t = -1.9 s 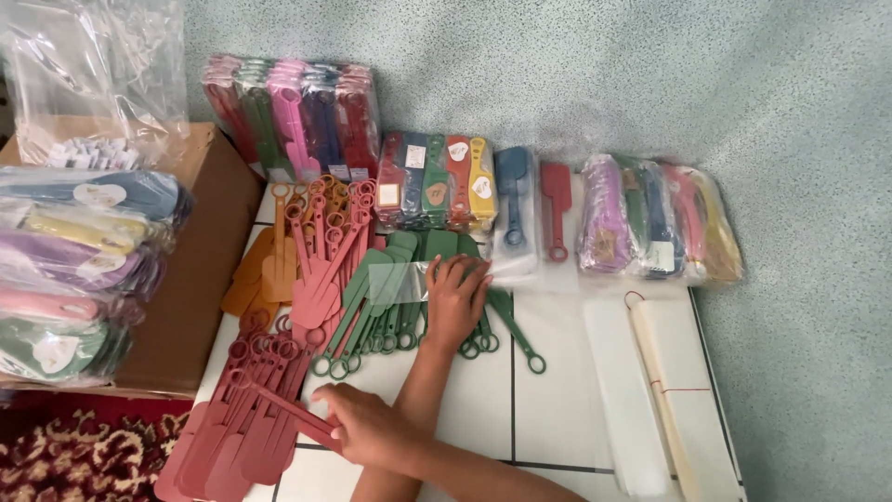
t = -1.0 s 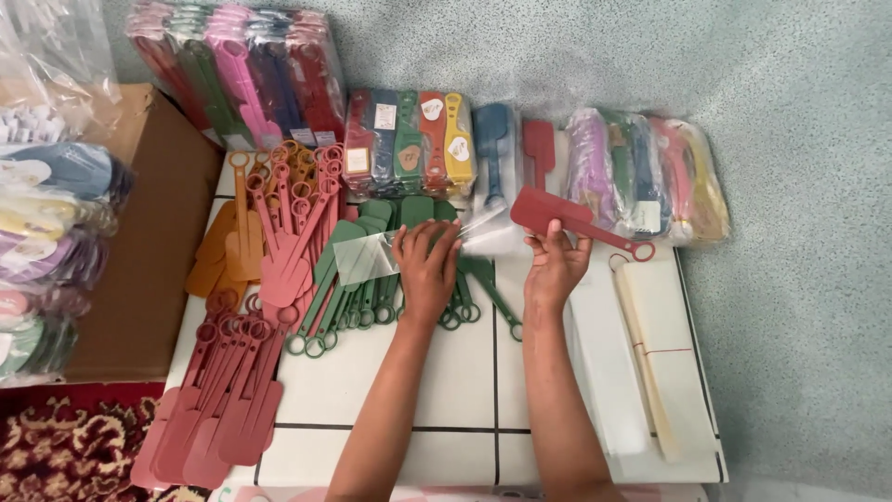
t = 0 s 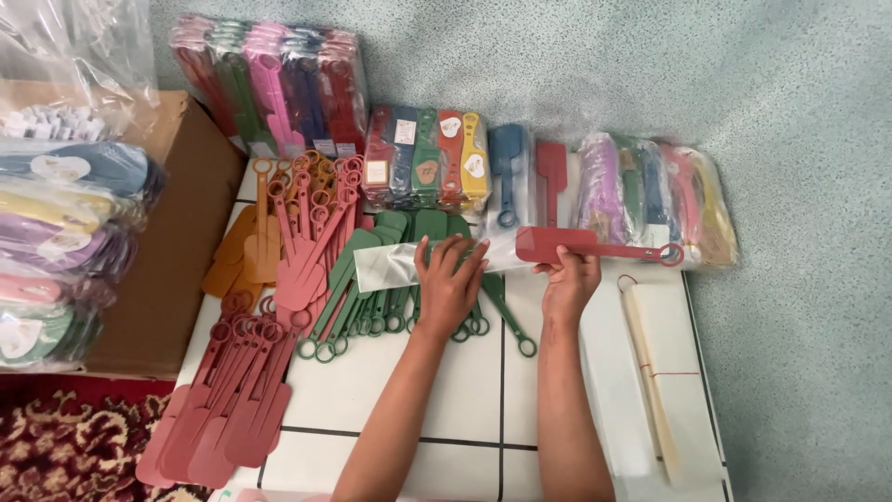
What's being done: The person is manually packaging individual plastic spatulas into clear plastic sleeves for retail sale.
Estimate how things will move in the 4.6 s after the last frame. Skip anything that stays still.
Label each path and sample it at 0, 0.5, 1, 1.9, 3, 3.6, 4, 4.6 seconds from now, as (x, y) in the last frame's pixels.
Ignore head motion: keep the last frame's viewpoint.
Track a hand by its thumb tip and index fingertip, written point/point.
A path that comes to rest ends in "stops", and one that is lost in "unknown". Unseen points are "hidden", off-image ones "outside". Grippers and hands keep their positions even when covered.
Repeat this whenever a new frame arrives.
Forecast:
dark red plastic spatula: (594, 248) (580, 246) (572, 246) (547, 257) (531, 254) (490, 263) (507, 256) (483, 258)
clear plastic sleeve: (439, 261) (432, 285) (433, 297) (439, 294) (439, 276) (443, 276) (459, 263) (459, 263)
left hand: (486, 261)/(488, 244) (502, 273)/(488, 237) (504, 285)/(498, 241) (507, 288)/(504, 249) (484, 270)/(474, 238) (472, 267)/(473, 246) (446, 253)/(455, 232) (449, 252)/(456, 242)
right hand: (563, 247)/(573, 239) (544, 248)/(586, 226) (536, 255)/(620, 238) (563, 247)/(633, 238) (571, 244)/(612, 237) (553, 242)/(573, 237) (573, 244)/(590, 241) (549, 249)/(562, 244)

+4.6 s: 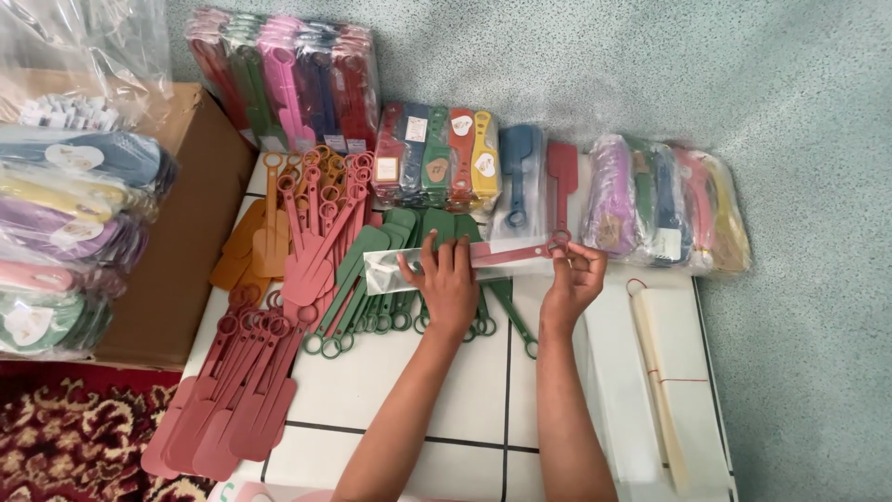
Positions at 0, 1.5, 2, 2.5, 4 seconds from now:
dark red plastic spatula: (491, 258) (460, 259) (460, 258) (571, 198) (558, 195)
clear plastic sleeve: (467, 262) (472, 259) (472, 258) (577, 208) (563, 203)
left hand: (457, 250)/(464, 241) (448, 249)/(457, 236) (441, 247)/(452, 225) (460, 242)/(447, 226) (466, 251)/(471, 249)
right hand: (558, 250)/(571, 246) (557, 250)/(545, 244) (550, 255)/(551, 247) (627, 281)/(640, 277) (572, 253)/(590, 240)

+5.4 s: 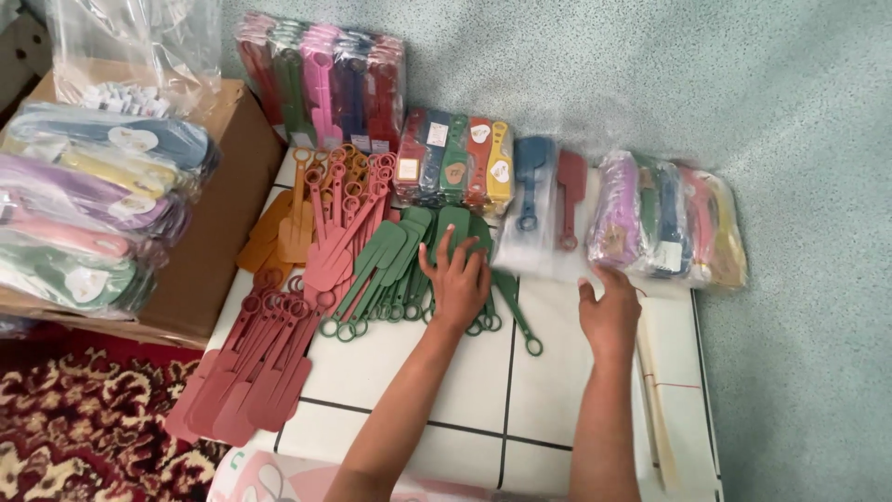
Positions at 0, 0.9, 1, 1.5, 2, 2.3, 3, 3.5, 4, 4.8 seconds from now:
clear plastic sleeve: hidden (539, 327) (524, 329) (481, 298) (465, 312) (467, 306) (456, 303) (453, 301) (452, 314) (456, 298)
left hand: (481, 254)/(484, 253) (533, 314)/(531, 304) (506, 294)/(506, 289) (412, 263)/(414, 265) (398, 283)/(396, 282) (397, 283)/(398, 276) (387, 271)/(383, 277) (387, 270)/(384, 275) (483, 312)/(480, 313) (461, 293)/(457, 293)
right hand: (584, 280)/(594, 268) (545, 320)/(545, 312) (525, 335)/(529, 313) (541, 322)/(544, 324) (541, 324)/(540, 322) (550, 325)/(542, 328) (548, 337)/(538, 341) (542, 340)/(536, 338) (542, 339)/(538, 332) (282, 394)/(271, 393)

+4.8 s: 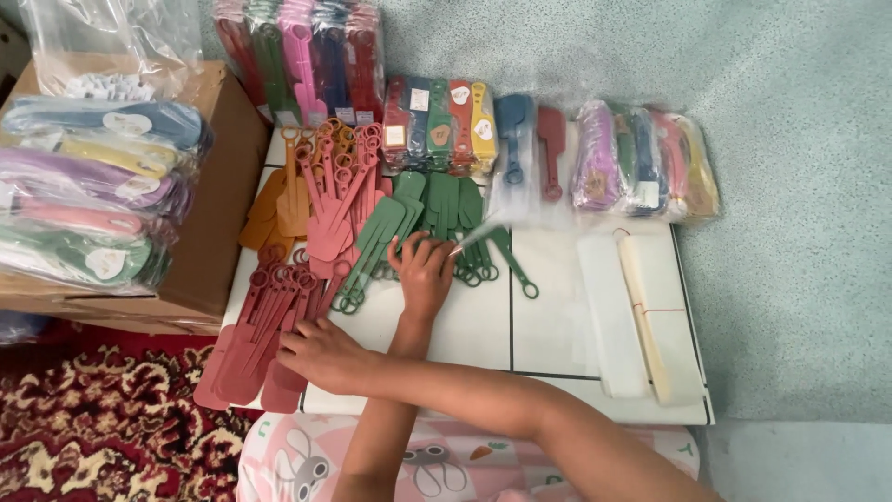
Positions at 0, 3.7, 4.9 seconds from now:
dark red plastic spatula: (304, 344) (528, 259) (573, 207)
clear plastic sleeve: (453, 251) (477, 264) (500, 222)
right hand: (299, 358)/(288, 357) (533, 236)/(543, 215) (534, 216)/(539, 215)

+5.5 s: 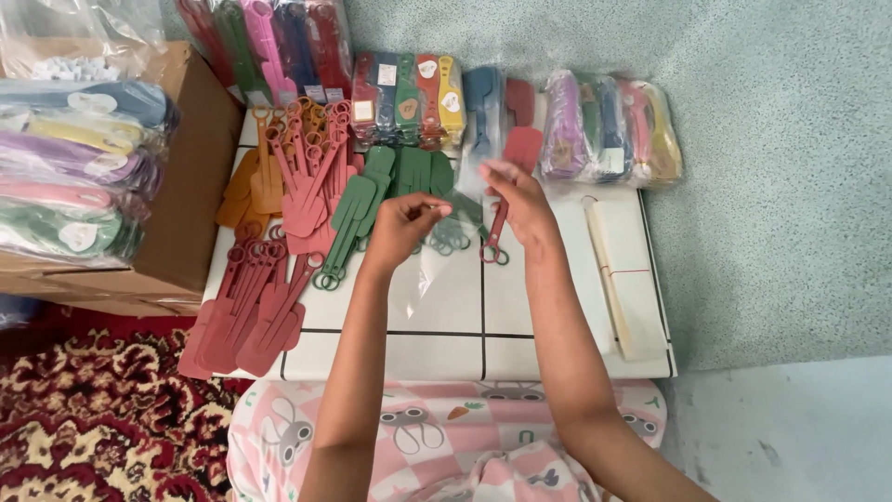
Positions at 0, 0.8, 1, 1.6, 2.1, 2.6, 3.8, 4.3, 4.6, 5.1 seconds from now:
dark red plastic spatula: (509, 190) (534, 174) (541, 182) (529, 189) (518, 185) (550, 153) (569, 163) (534, 164) (523, 176) (511, 177)
clear plastic sleeve: (439, 248) (484, 170) (476, 167) (457, 184) (461, 193) (470, 180) (443, 197) (423, 210) (415, 212) (409, 212)
left hand: (447, 215)/(447, 205) (427, 209)/(453, 226) (406, 186)/(415, 177) (399, 193)/(408, 196) (465, 199)/(452, 191) (450, 176)/(446, 174) (465, 188)/(457, 177) (472, 196)/(473, 185) (468, 198)/(473, 187) (472, 214)/(462, 172)
right hand: (482, 168)/(492, 164) (527, 154)/(521, 153) (526, 166)/(524, 162) (511, 185)/(501, 185) (496, 193)/(486, 187) (543, 180)/(539, 147) (551, 173)/(540, 166) (509, 175)/(518, 157) (543, 154)/(606, 127) (555, 160)/(602, 149)

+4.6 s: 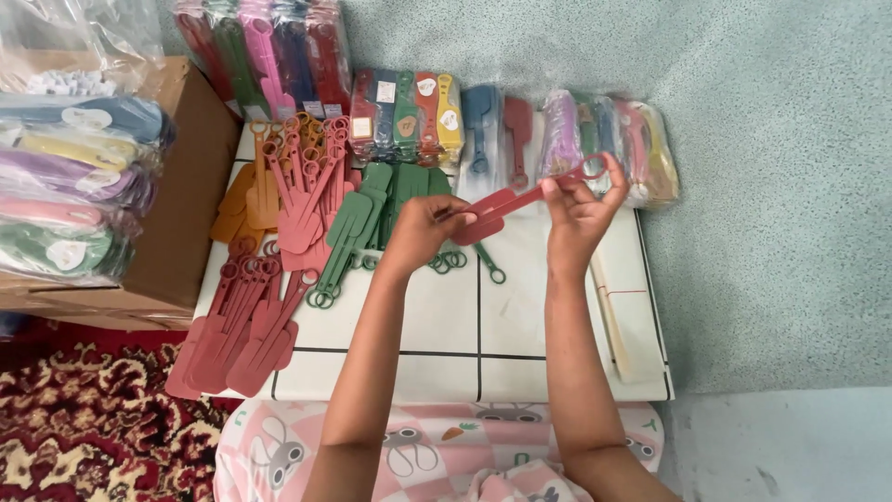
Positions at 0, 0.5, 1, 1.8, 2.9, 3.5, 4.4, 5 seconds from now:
dark red plastic spatula: (527, 199) (515, 205) (481, 218) (436, 239) (440, 231) (534, 152) (498, 120) (492, 141)
clear plastic sleeve: (415, 234) (409, 232) (439, 231) (432, 233) (441, 226) (525, 158) (527, 142) (518, 147)
left hand: (470, 220)/(475, 210) (474, 236)/(464, 193) (492, 238)/(480, 189) (439, 221)/(443, 214) (455, 222)/(458, 215) (518, 179)/(555, 170) (391, 184)/(392, 179) (355, 222)/(359, 218)
right hand: (547, 178)/(611, 153) (558, 184)/(607, 174) (544, 188)/(567, 188) (475, 253)/(498, 241) (492, 245)/(526, 240) (548, 212)/(551, 203) (521, 188)/(526, 176) (541, 245)/(553, 237)

